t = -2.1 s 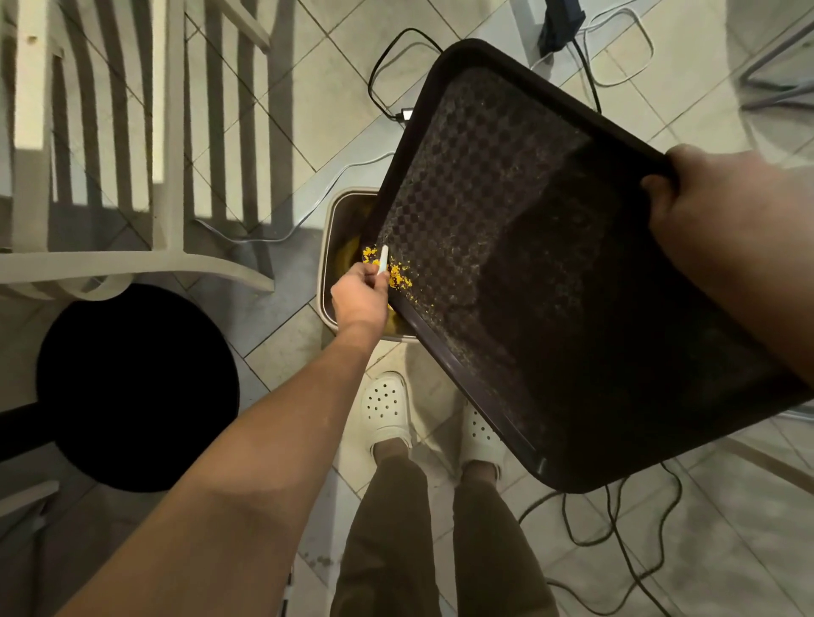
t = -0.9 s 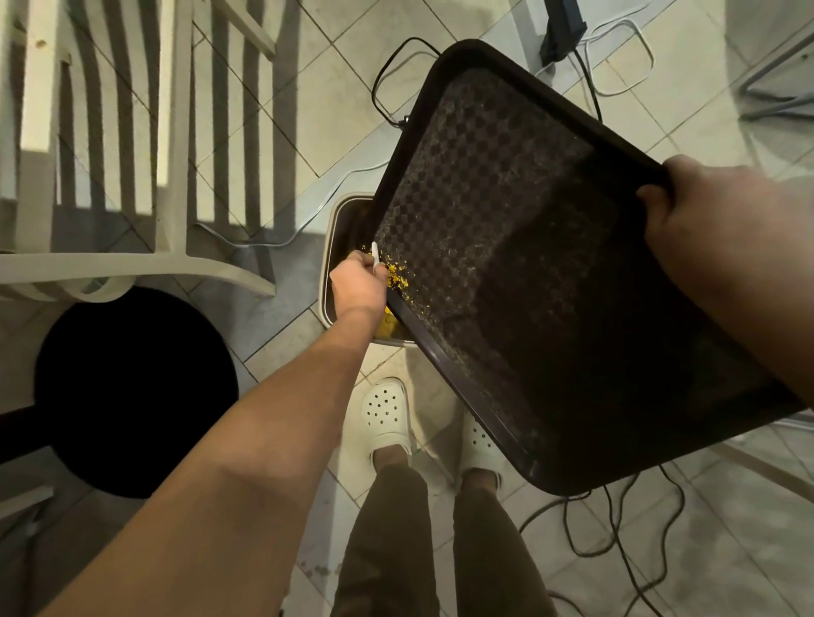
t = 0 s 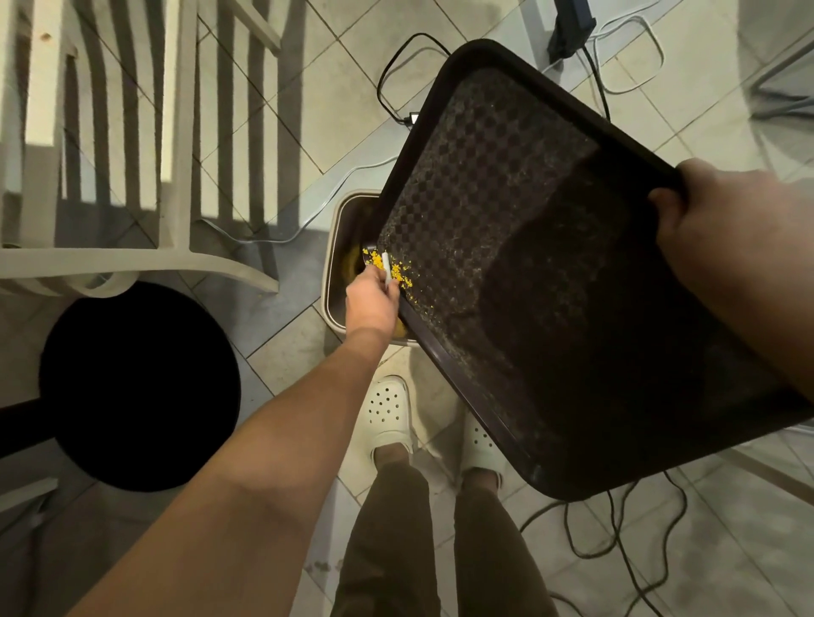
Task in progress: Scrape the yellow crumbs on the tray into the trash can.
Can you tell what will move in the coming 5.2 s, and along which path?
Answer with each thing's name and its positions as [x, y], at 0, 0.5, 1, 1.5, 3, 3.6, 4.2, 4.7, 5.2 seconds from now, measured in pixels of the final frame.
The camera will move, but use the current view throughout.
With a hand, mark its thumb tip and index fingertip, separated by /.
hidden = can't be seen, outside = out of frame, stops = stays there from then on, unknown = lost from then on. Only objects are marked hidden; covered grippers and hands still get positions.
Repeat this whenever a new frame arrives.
small white scraper: [387, 265] [366, 260] [379, 255] [372, 256] [408, 311] [377, 294] [394, 284] [408, 274] [399, 299]
yellow crumbs: [396, 270] [392, 275] [398, 274] [395, 273] [384, 272] [382, 273] stops
left hand: [386, 281]/[382, 282] [372, 275]/[364, 274] [381, 269]/[375, 267] [379, 271]/[374, 269] [390, 317]/[397, 313] [368, 297]/[373, 292] [395, 298]/[394, 284] [410, 290]/[406, 284] [401, 310]/[403, 309]
right hand: [666, 181]/[689, 189] [662, 185]/[683, 191] [661, 183]/[680, 190] [657, 183]/[679, 190] [659, 171]/[682, 172] [658, 175]/[681, 177] [660, 183]/[684, 186] [660, 182]/[683, 186] [652, 168]/[674, 171]

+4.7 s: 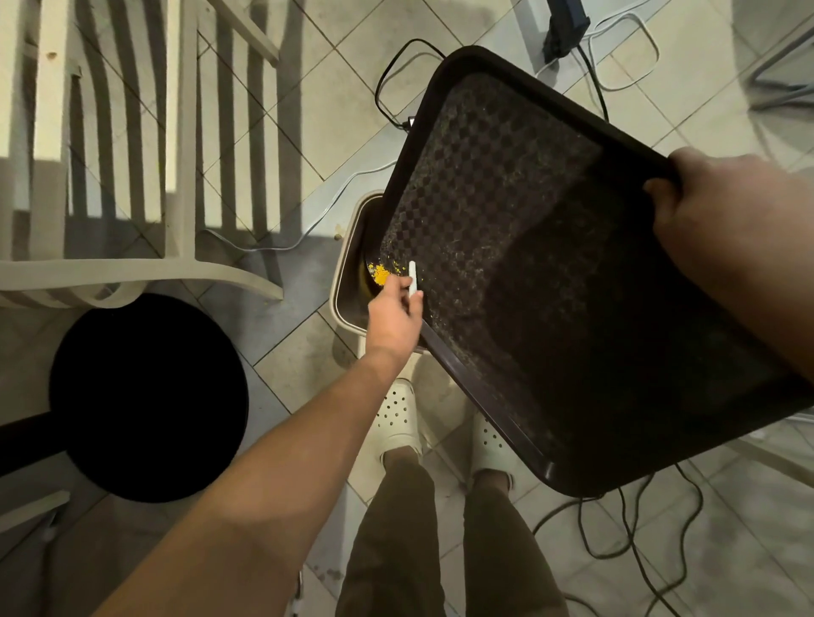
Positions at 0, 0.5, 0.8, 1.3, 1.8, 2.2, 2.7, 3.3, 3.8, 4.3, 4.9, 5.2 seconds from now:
dark brown plastic tray: [576, 275] [574, 269] [579, 271] [576, 270] [573, 266] [572, 267] [570, 265] [569, 261] [567, 252] [561, 248] [562, 244] [560, 240]
small white scraper: [412, 276] [404, 301] [377, 280] [375, 278] [378, 268] [365, 270] [390, 271] [362, 268] [375, 281] [387, 291] stops
yellow crumbs: [380, 274] [381, 273] [377, 270] [375, 267] [385, 274] [380, 274] [376, 271] [378, 272] [386, 277] [404, 286] stops
left hand: [415, 291]/[411, 285] [406, 312]/[408, 311] [377, 291]/[378, 289] [380, 290]/[376, 285] [386, 285]/[382, 281] [374, 287]/[372, 285] [390, 291]/[390, 288] [372, 286]/[370, 280] [378, 301]/[373, 291] [378, 303]/[387, 296] [371, 288]/[378, 283] [367, 287]/[376, 281]
right hand: [662, 173]/[685, 176] [654, 159]/[675, 162] [652, 159]/[675, 159] [647, 158]/[669, 160] [643, 156]/[663, 157] [642, 148]/[665, 151] [640, 146]/[662, 149] [639, 146]/[661, 149] [629, 123]/[656, 126] [591, 96]/[613, 83] [591, 90]/[612, 69] [598, 84]/[621, 70]

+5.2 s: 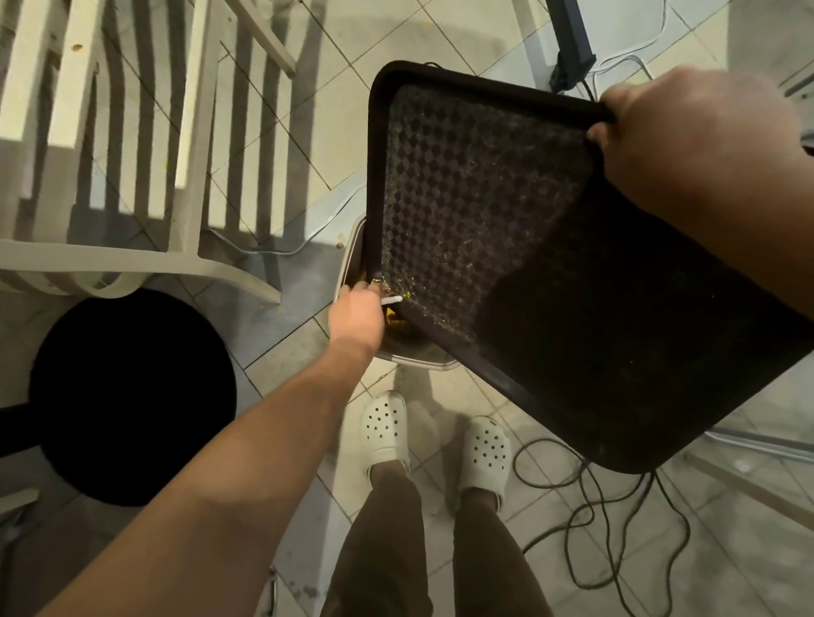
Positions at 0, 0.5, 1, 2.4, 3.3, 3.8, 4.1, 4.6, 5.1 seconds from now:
small white scraper: [392, 300] [386, 295] [403, 304] [393, 300] [380, 292] [372, 287] [362, 288] [379, 288] [378, 287]
yellow crumbs: [406, 295] [395, 295] [383, 295] [372, 281] hidden hidden hidden hidden hidden
left hand: [367, 295]/[376, 290] [365, 293]/[372, 286] [387, 320]/[395, 313] [395, 316]/[390, 311] [371, 311]/[368, 302] [380, 308]/[374, 303] [372, 308]/[370, 302] [377, 306]/[381, 303] [370, 308]/[369, 304]
right hand: [607, 111]/[629, 101] [604, 111]/[631, 110] [599, 116]/[627, 113] [605, 123]/[628, 115] [603, 129]/[621, 114] [602, 127]/[620, 115] [600, 130]/[621, 116] [605, 133]/[624, 119] [604, 135]/[624, 123]

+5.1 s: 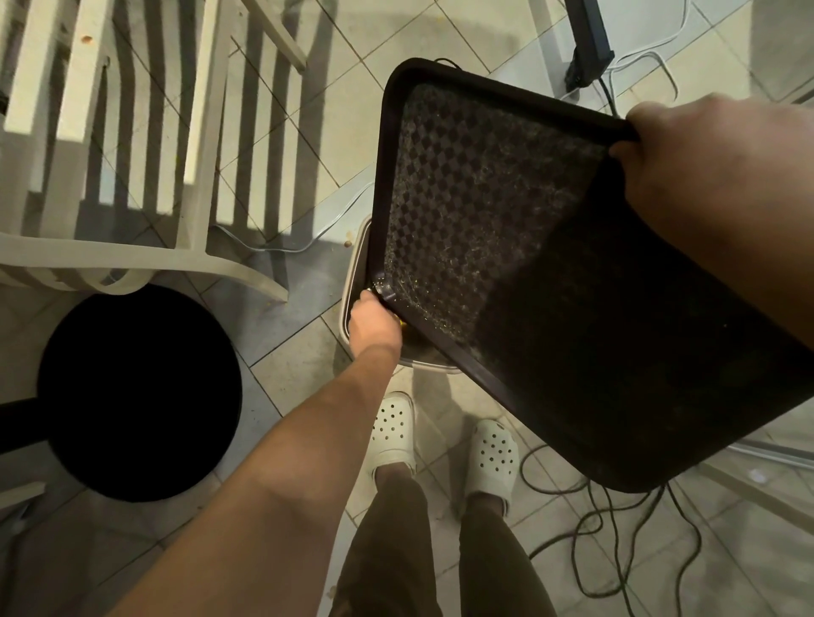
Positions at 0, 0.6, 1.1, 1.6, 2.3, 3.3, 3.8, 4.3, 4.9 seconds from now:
dark brown plastic tray: [572, 270] [575, 270] [576, 273] [576, 272] [578, 272] [585, 279] [588, 279] [589, 280] [590, 294]
small white scraper: [387, 286] [386, 285] [420, 289] [407, 283] [385, 293] [388, 286] [391, 288] [367, 291] hidden
left hand: [378, 308]/[377, 304] [382, 300]/[382, 295] [423, 304]/[420, 303] [407, 296]/[403, 296] [392, 307]/[389, 307] [392, 297]/[390, 296] [389, 305]/[388, 300] [377, 313]/[369, 300] [379, 299]/[382, 297]
right hand: [630, 132]/[651, 119] [631, 135]/[653, 130] [630, 134]/[655, 131] [636, 137]/[662, 134] [633, 138]/[659, 133] [643, 152]/[663, 154] [652, 152]/[675, 151] [655, 153]/[680, 154] [653, 168]/[682, 171]

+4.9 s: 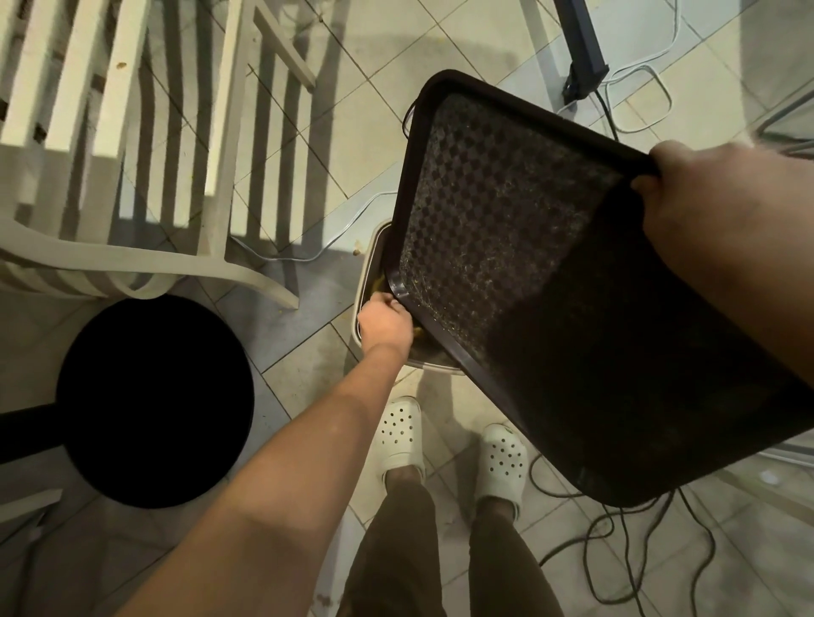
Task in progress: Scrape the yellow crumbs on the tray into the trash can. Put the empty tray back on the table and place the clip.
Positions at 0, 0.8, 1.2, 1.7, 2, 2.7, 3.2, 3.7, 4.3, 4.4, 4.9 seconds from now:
dark brown plastic tray: [591, 288] [645, 298] hidden hidden hidden hidden hidden hidden hidden hidden hidden
left hand: [389, 301]/[391, 299] [379, 312]/[360, 287] unknown
right hand: [645, 168]/[673, 170] outside unknown

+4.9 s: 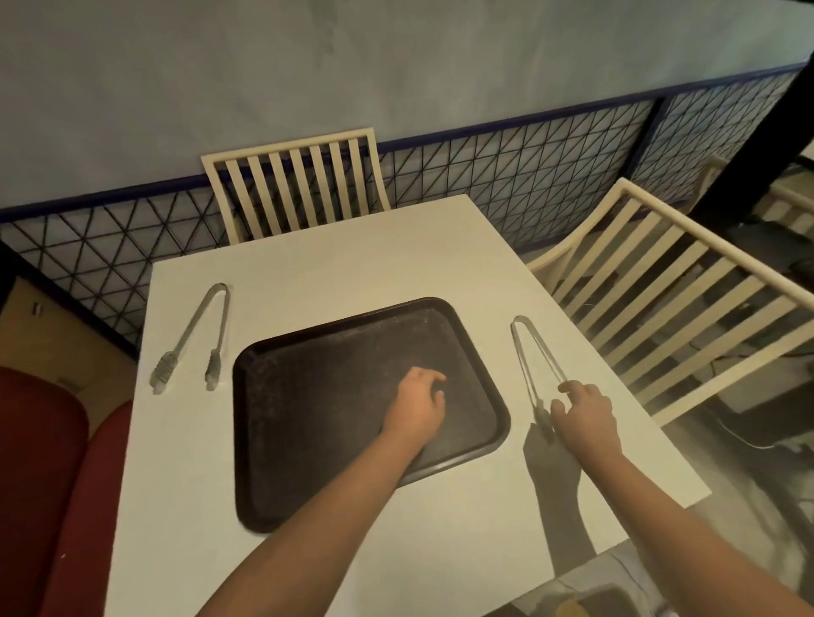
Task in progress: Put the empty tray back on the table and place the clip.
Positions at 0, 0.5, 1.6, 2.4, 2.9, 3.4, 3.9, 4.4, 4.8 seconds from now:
metal tongs: [539, 369] [545, 376] [420, 370] [420, 358] [423, 375] stops
metal tongs: [200, 337] [200, 337] [200, 337] [200, 337] [200, 337] [201, 335] [182, 329] [258, 351] [316, 388]
left hand: [444, 389]/[449, 377] [545, 402]/[525, 401] [419, 409]/[418, 409] [357, 406]/[343, 399] [172, 389]/[161, 372] [168, 372]/[159, 360] [137, 378]/[152, 366] [228, 409]/[231, 390] [290, 450]/[288, 430]
right hand: [563, 400]/[565, 387] [592, 409]/[579, 405] [464, 393]/[454, 389] [401, 375]/[398, 359] [225, 378]/[235, 368] [200, 383]/[219, 371] [199, 366]/[204, 352] [287, 402]/[286, 372] [353, 441]/[349, 409]

